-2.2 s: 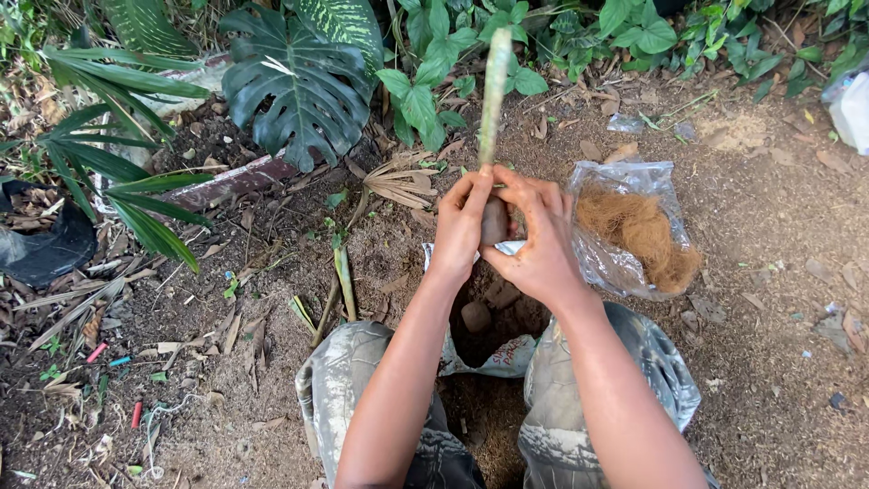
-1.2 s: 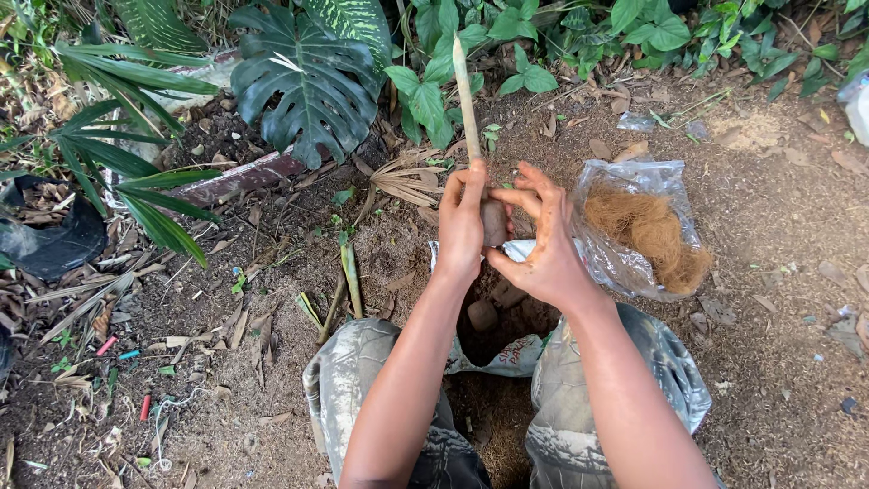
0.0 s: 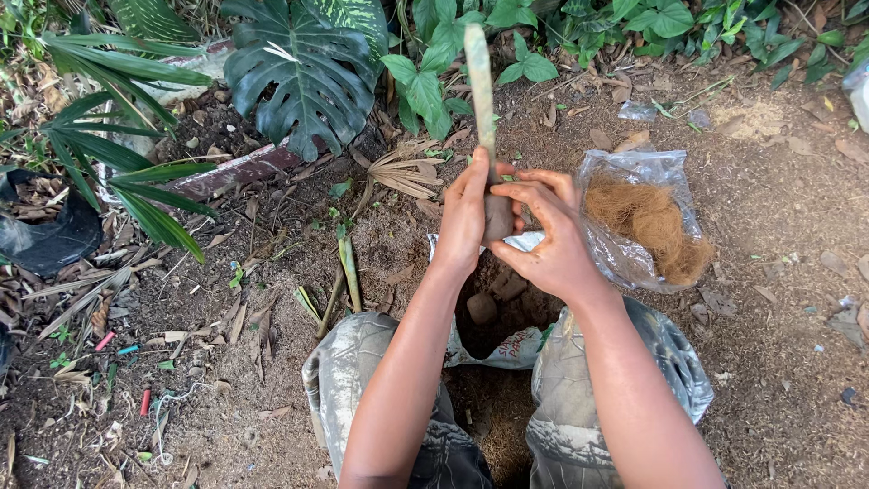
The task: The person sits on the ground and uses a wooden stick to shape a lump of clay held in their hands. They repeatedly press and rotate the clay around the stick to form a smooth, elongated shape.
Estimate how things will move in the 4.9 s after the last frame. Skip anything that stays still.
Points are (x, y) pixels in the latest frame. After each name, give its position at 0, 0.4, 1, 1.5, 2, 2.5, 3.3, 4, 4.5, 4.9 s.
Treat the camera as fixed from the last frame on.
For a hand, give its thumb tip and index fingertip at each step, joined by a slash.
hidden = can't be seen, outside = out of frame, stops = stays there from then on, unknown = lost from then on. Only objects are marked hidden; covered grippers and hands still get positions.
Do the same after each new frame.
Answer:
small lump of brown clay: hidden hidden hidden hidden hidden hidden hidden (528, 275) (566, 184) (549, 173)
left hand: (477, 157)/(510, 177) (487, 160)/(512, 168) (493, 158)/(517, 165) (497, 163)/(521, 168) (499, 164)/(523, 172) (499, 167)/(525, 173) (500, 169)/(524, 174) (495, 164)/(521, 169) (481, 158)/(508, 164) (488, 160)/(514, 167)
right hand: (492, 246)/(500, 192) (519, 184)/(523, 160) (540, 310)/(543, 293) (514, 309)/(521, 298) (524, 313)/(528, 303) (524, 311)/(530, 303) (534, 295)/(537, 298) (535, 274)/(519, 269) (581, 175)/(562, 161) (561, 158)/(551, 146)

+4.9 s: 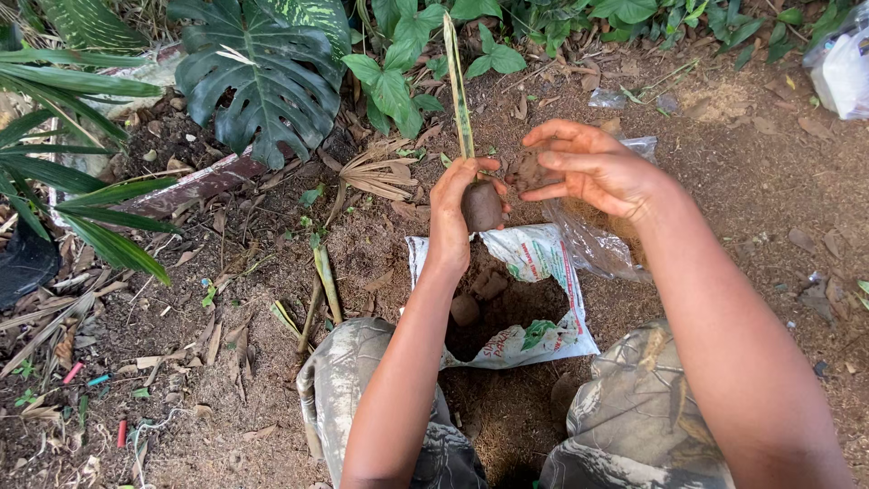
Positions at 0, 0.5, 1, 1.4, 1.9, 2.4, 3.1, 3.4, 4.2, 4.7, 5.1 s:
clay ball with a stick-like plant cutting: (481, 204) (481, 208) (483, 197) (485, 209) (486, 205) (483, 208) (483, 211) (486, 206) (505, 212) (501, 219) (502, 212)
small lump of brown clay: (531, 171) (515, 169) (499, 205) hidden hidden hidden hidden hidden hidden hidden hidden
left hand: (469, 161)/(495, 166) (458, 152)/(490, 185) (495, 177)/(501, 183) (496, 178)/(493, 177) (473, 170)/(493, 176) (475, 186)/(490, 170) (468, 190)/(487, 173) (500, 210)/(498, 164) (537, 239)/(527, 167) (532, 252)/(526, 174) (528, 231)/(511, 155)
right hand: (542, 155)/(531, 143) (526, 182)/(515, 155) (496, 230)/(494, 217) (509, 222)/(512, 206) (505, 217)/(516, 191) (509, 206)/(513, 199) (485, 258)/(490, 181) (493, 243)/(500, 182) (523, 217)/(533, 179) (542, 204)/(534, 168) (503, 252)/(492, 189)

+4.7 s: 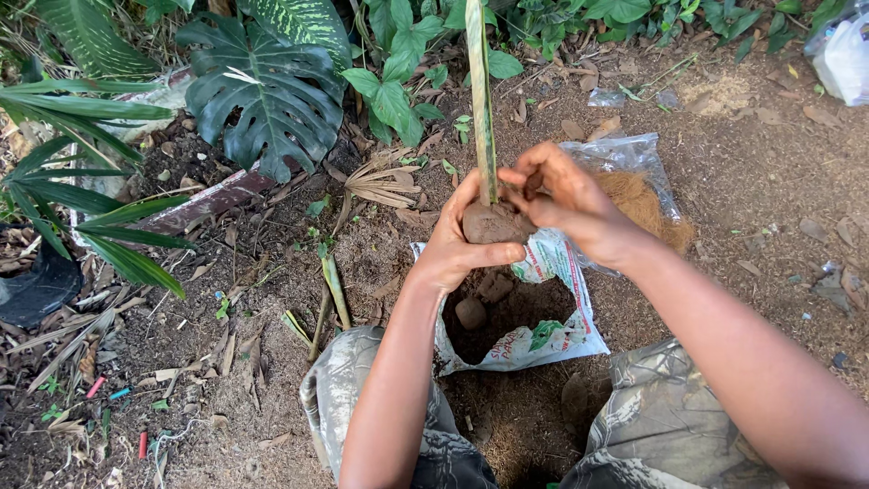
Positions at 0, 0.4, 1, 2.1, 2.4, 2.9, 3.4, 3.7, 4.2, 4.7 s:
left hand: (522, 255)/(515, 177) (517, 233)/(500, 159) (531, 216)/(522, 205) (501, 187)/(514, 211) (446, 171)/(483, 166) (521, 219)/(493, 158) (483, 191)/(484, 146) (480, 191)/(488, 150) (482, 200)/(481, 156) (482, 188)/(478, 153)
right hand: (530, 206)/(523, 171) (496, 255)/(481, 193) (541, 167)/(522, 147) (510, 180)/(521, 156) (493, 256)/(480, 183) (502, 241)/(492, 178) (507, 225)/(490, 185) (513, 212)/(487, 187) (498, 225)/(480, 184) (490, 252)/(492, 179)

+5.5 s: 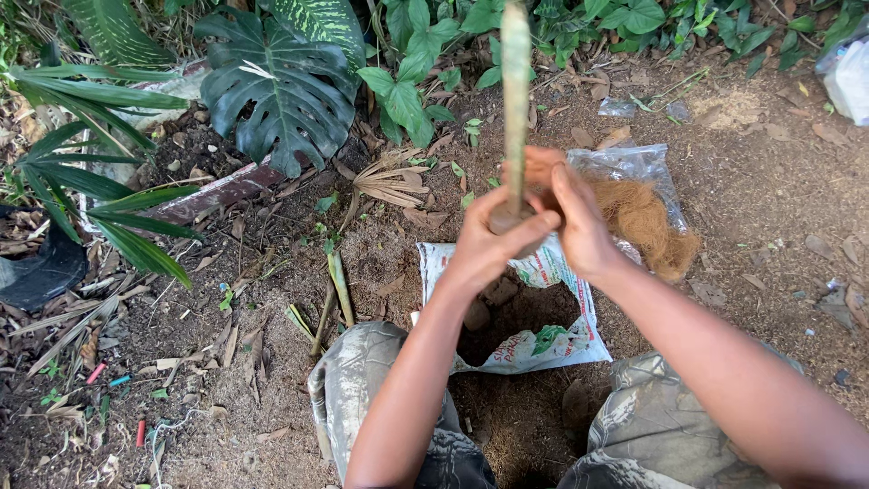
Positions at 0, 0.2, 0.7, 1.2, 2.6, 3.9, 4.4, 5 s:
clay ball with a stick-like plant cutting: (513, 221) (536, 237) (519, 232) (519, 235) (505, 240) (496, 223) (497, 227) (504, 218)
left hand: (550, 221)/(544, 210) (533, 204)/(531, 188) (495, 194)/(496, 187) (500, 198)/(526, 171) (507, 190)/(524, 198) (483, 174)/(504, 200) (460, 179)/(478, 149) (489, 200)/(494, 151)
right hand: (561, 163)/(515, 153) (574, 170)/(507, 174) (548, 182)/(505, 212) (555, 182)/(519, 175) (537, 182)/(545, 149) (506, 196)/(517, 119) (502, 262)/(486, 186) (501, 251)/(495, 192)

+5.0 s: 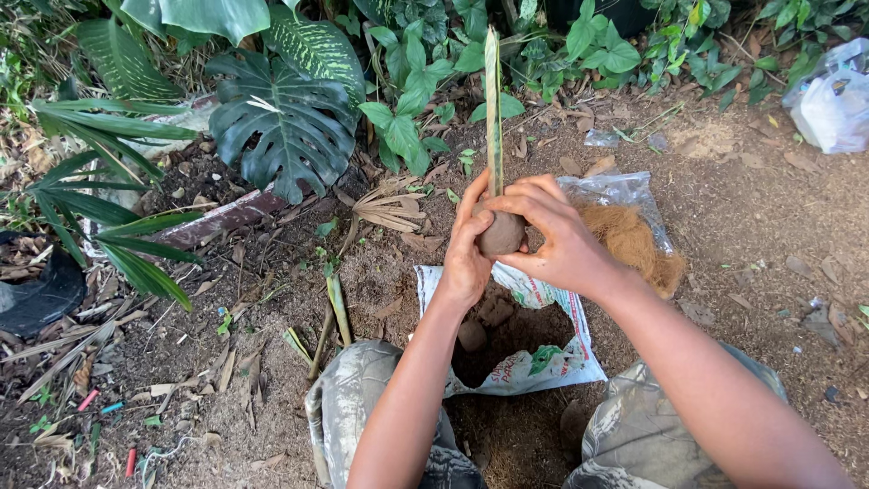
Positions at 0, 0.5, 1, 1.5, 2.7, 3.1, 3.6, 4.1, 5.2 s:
left hand: (486, 214)/(490, 170) (494, 230)/(494, 168) (496, 225)/(493, 166) (512, 222)/(487, 164) (506, 218)/(504, 169) (502, 216)/(502, 164) (509, 219)/(488, 164) (510, 215)/(489, 168) (471, 208)/(513, 172)
right hand: (498, 261)/(491, 206) (500, 258)/(495, 203) (498, 258)/(494, 200) (498, 245)/(494, 200) (516, 245)/(498, 198) (519, 234)/(500, 192) (499, 249)/(498, 187) (501, 253)/(502, 188) (496, 257)/(507, 184)

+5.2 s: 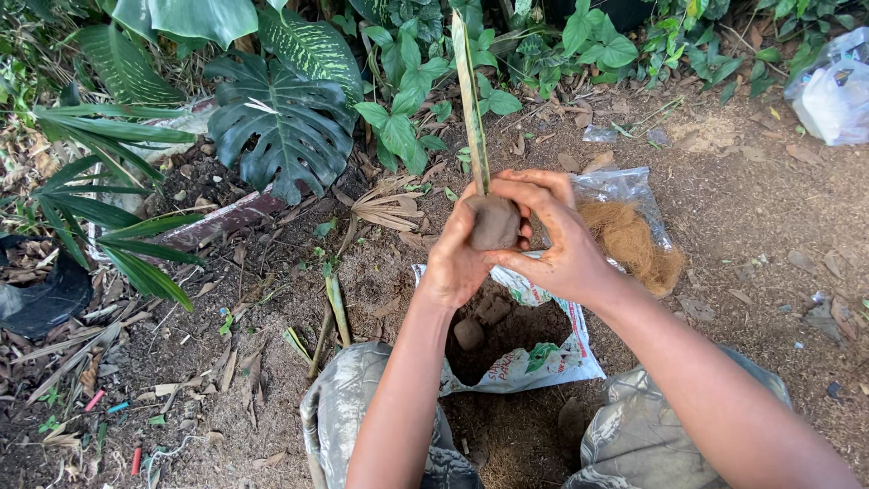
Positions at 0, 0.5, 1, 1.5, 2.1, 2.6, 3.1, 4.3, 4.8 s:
clay ball with a stick-like plant cutting: (492, 223) (506, 244) (514, 252) (510, 249) (503, 227) (521, 239) (530, 242) (521, 232) (521, 234)
left hand: (461, 211)/(504, 174) (511, 215)/(522, 209) (524, 214)/(526, 214) (487, 205)/(474, 178) (505, 207)/(507, 189) (517, 202)/(526, 205) (512, 202)/(511, 191) (505, 206)/(510, 189) (509, 207)/(527, 224)
right hand: (488, 260)/(497, 187) (523, 210)/(509, 161) (544, 186)/(505, 167) (541, 185)/(487, 176) (522, 183)/(518, 163) (537, 182)/(511, 168) (550, 194)/(524, 222) (541, 195)/(513, 218) (538, 200)/(536, 179)

